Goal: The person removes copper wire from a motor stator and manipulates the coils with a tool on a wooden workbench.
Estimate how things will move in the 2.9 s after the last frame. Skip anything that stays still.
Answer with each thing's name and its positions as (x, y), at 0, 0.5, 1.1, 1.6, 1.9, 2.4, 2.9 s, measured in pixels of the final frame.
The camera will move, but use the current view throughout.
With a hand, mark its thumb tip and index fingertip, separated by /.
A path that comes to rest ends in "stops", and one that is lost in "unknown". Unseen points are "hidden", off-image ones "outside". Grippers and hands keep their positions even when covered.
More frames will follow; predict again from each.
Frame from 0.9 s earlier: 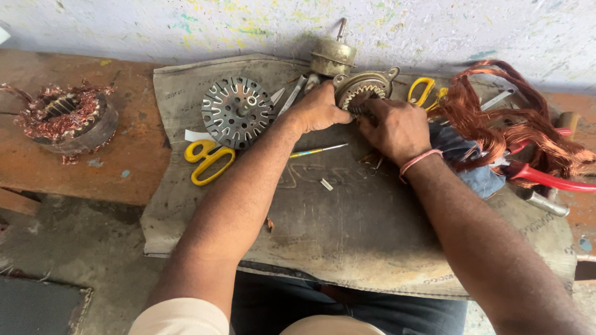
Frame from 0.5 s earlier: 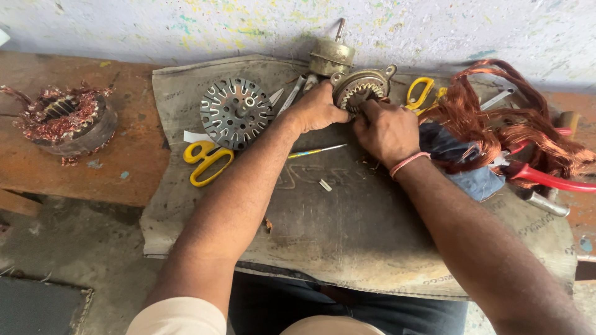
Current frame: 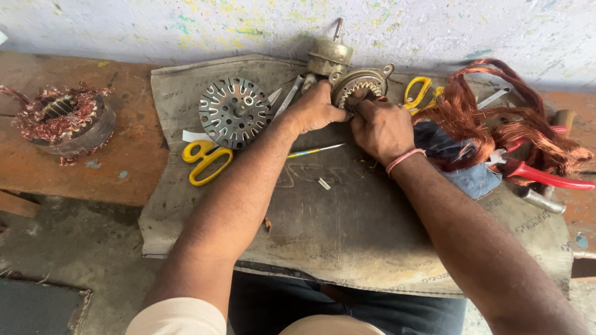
left hand: (346, 117)/(338, 97) (346, 119)/(344, 103) (347, 127)/(354, 109) (348, 126)/(356, 105) (347, 126)/(352, 106) (348, 126)/(355, 106) (348, 125)/(357, 103)

